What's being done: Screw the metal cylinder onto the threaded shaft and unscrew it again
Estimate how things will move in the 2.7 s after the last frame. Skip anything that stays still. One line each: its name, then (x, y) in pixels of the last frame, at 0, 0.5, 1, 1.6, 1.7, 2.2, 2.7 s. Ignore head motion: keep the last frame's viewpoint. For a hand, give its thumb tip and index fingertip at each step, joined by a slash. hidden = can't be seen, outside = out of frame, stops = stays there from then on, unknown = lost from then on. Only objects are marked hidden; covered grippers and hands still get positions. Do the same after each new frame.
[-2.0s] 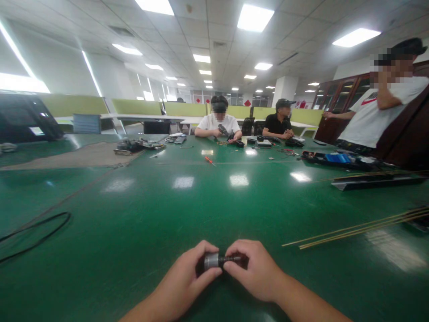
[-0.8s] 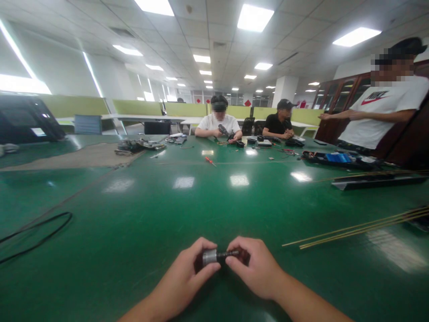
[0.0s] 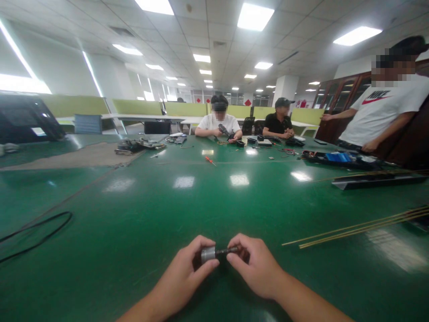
metal cylinder with threaded shaft: (212, 254) (211, 253) (211, 252) (210, 250) (210, 250) (209, 249) (204, 245)
left hand: (215, 260)/(215, 252) (215, 258)/(214, 250) (215, 256)/(214, 249) (215, 253)/(213, 247) (215, 254)/(213, 248) (215, 252)/(212, 247) (210, 247)/(203, 245)
right hand: (230, 258)/(229, 257) (231, 255)/(230, 255) (232, 253)/(231, 253) (234, 250)/(234, 252) (234, 249)/(234, 252) (234, 249)/(234, 252) (237, 240)/(237, 244)

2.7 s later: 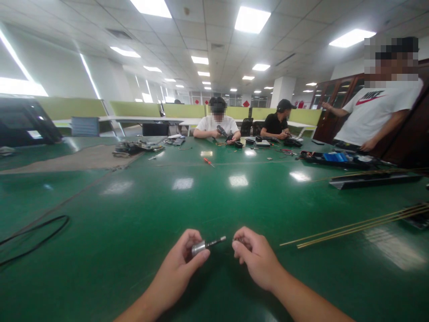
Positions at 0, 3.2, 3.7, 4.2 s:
right hand: (235, 241)/(235, 245) (241, 247)/(234, 244) (240, 249)/(234, 245) (235, 259)/(231, 244)

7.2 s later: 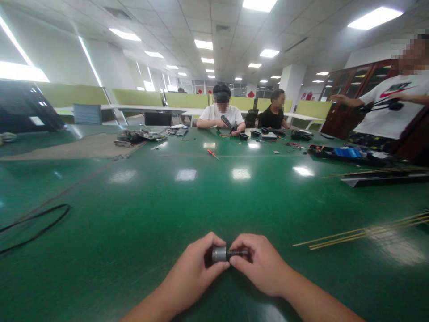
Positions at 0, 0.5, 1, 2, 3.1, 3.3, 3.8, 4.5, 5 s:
metal cylinder with threaded shaft: (223, 254) (223, 255) (222, 253) (222, 252) (220, 250) (220, 249) (220, 248) stops
left hand: (226, 263)/(226, 254) (226, 265)/(225, 253) (226, 263)/(225, 253) (226, 260)/(225, 251) (224, 259)/(223, 250) (224, 257)/(223, 249) (224, 255)/(222, 248) stops
right hand: (233, 262)/(232, 260) (234, 262)/(233, 262) (234, 261)/(233, 260) (233, 258)/(233, 258) (235, 255)/(235, 256) (234, 256)/(234, 257) (235, 253)/(236, 256) stops

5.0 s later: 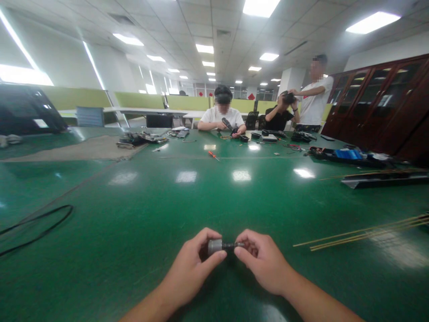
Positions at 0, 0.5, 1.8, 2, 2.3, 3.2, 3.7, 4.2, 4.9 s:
metal cylinder with threaded shaft: (219, 246) (218, 245) (218, 244) (218, 244) (218, 244) (218, 244) (215, 242) (213, 237) (138, 266)
small metal ring: (237, 245) (237, 245) (239, 244) (240, 243) (241, 244) (242, 242) (248, 235) (257, 221) (255, 222)
left hand: (225, 251)/(222, 246) (224, 250)/(221, 244) (223, 250)/(220, 245) (224, 249)/(220, 244) (224, 249)/(220, 245) (223, 250)/(220, 244) (221, 247)/(214, 242) (218, 243)/(201, 249) (147, 273)/(140, 245)
right hand: (236, 252)/(237, 254) (237, 250)/(237, 252) (241, 248)/(241, 251) (241, 248)/(242, 251) (242, 248)/(243, 251) (243, 247)/(243, 250) (247, 239)/(247, 241) (257, 223)/(258, 226) (255, 223)/(255, 226)

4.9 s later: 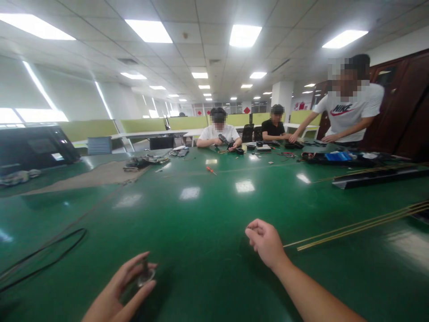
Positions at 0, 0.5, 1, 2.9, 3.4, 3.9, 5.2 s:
metal cylinder with threaded shaft: hidden hidden hidden hidden hidden (174, 272) (226, 251)
right hand: (247, 230)/(248, 233) (246, 231)/(248, 234) (245, 233)/(245, 235) (236, 248)/(234, 248) (235, 249)/(234, 249) (237, 252)/(233, 243) (235, 257)/(233, 252)

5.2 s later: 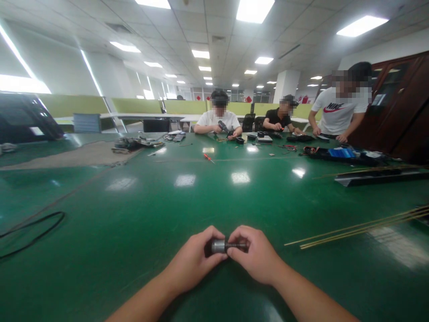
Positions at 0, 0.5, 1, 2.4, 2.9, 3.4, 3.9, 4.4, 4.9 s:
left hand: (225, 255)/(224, 246) (223, 254)/(224, 243) (224, 252)/(223, 245) (222, 253)/(222, 243) (223, 249)/(223, 241) (223, 248)/(223, 240) stops
right hand: (231, 252)/(229, 248) (231, 250)/(230, 247) (231, 251)/(230, 248) (232, 248)/(232, 248) (233, 247)/(233, 247) (233, 245)/(233, 246) stops

